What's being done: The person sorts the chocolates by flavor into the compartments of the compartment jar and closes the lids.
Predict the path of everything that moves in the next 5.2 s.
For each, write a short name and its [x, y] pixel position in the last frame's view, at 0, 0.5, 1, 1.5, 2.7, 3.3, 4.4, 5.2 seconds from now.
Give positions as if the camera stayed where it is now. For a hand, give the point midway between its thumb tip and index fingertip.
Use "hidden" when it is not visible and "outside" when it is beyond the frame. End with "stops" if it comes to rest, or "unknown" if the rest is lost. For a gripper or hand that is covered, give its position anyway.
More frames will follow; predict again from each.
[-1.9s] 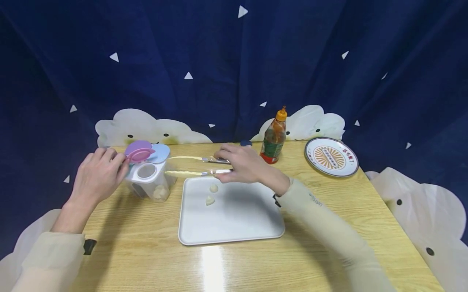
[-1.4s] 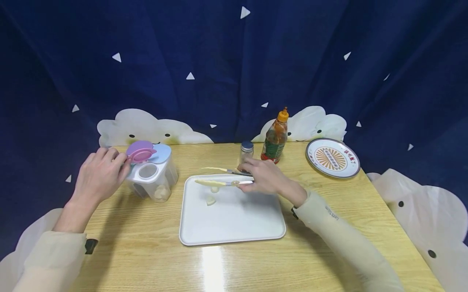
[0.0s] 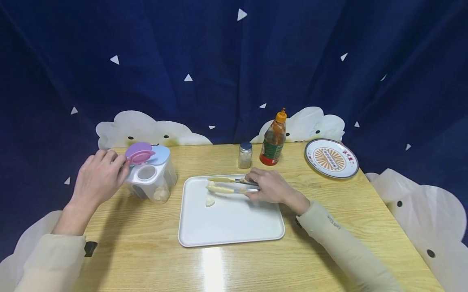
yellow-tipped metal tongs: [236, 186] [222, 175] [190, 166] [177, 167] [229, 188] [236, 200] [232, 197] [202, 171]
white chocolate piece: [211, 184] [192, 172] [158, 166] [146, 168] hidden hidden hidden hidden
white chocolate piece: [209, 203] [209, 203] [209, 203] [209, 203] [209, 203] [210, 203] [205, 197] [169, 169]
right hand: [248, 188] [233, 178] [205, 168] [192, 167] [240, 188] [247, 200] [243, 198] [215, 172]

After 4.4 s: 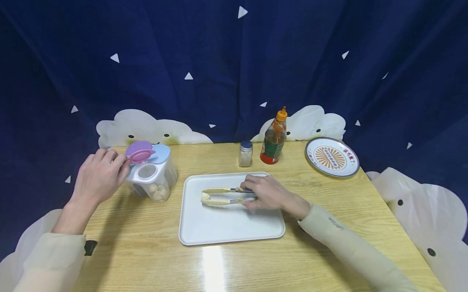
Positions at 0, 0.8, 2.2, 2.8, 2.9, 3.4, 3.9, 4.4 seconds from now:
yellow-tipped metal tongs: [233, 195] [202, 170] [187, 166] [228, 170] [234, 171] [258, 175] [291, 179] [305, 181]
white chocolate piece: [205, 196] [169, 168] hidden hidden hidden hidden hidden hidden
right hand: [244, 196] [216, 171] [202, 168] [240, 172] [245, 174] [269, 178] [302, 184] [318, 186]

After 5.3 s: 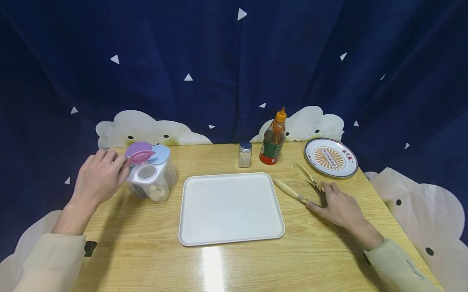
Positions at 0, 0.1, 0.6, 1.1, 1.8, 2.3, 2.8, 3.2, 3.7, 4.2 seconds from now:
pink flip lid of the compartment jar: [140, 157] [140, 157] [140, 157] [140, 157] [140, 157] [141, 158] [141, 161] [142, 166] [146, 169] [145, 171]
left hand: [128, 161] [128, 162] [128, 162] [128, 162] [127, 162] [128, 163] [129, 164] [135, 169] [142, 177] [144, 179]
right hand: [317, 193] [316, 193] [295, 183] [239, 174] [178, 163] [156, 152] [151, 158] [152, 165] [155, 174] [154, 178]

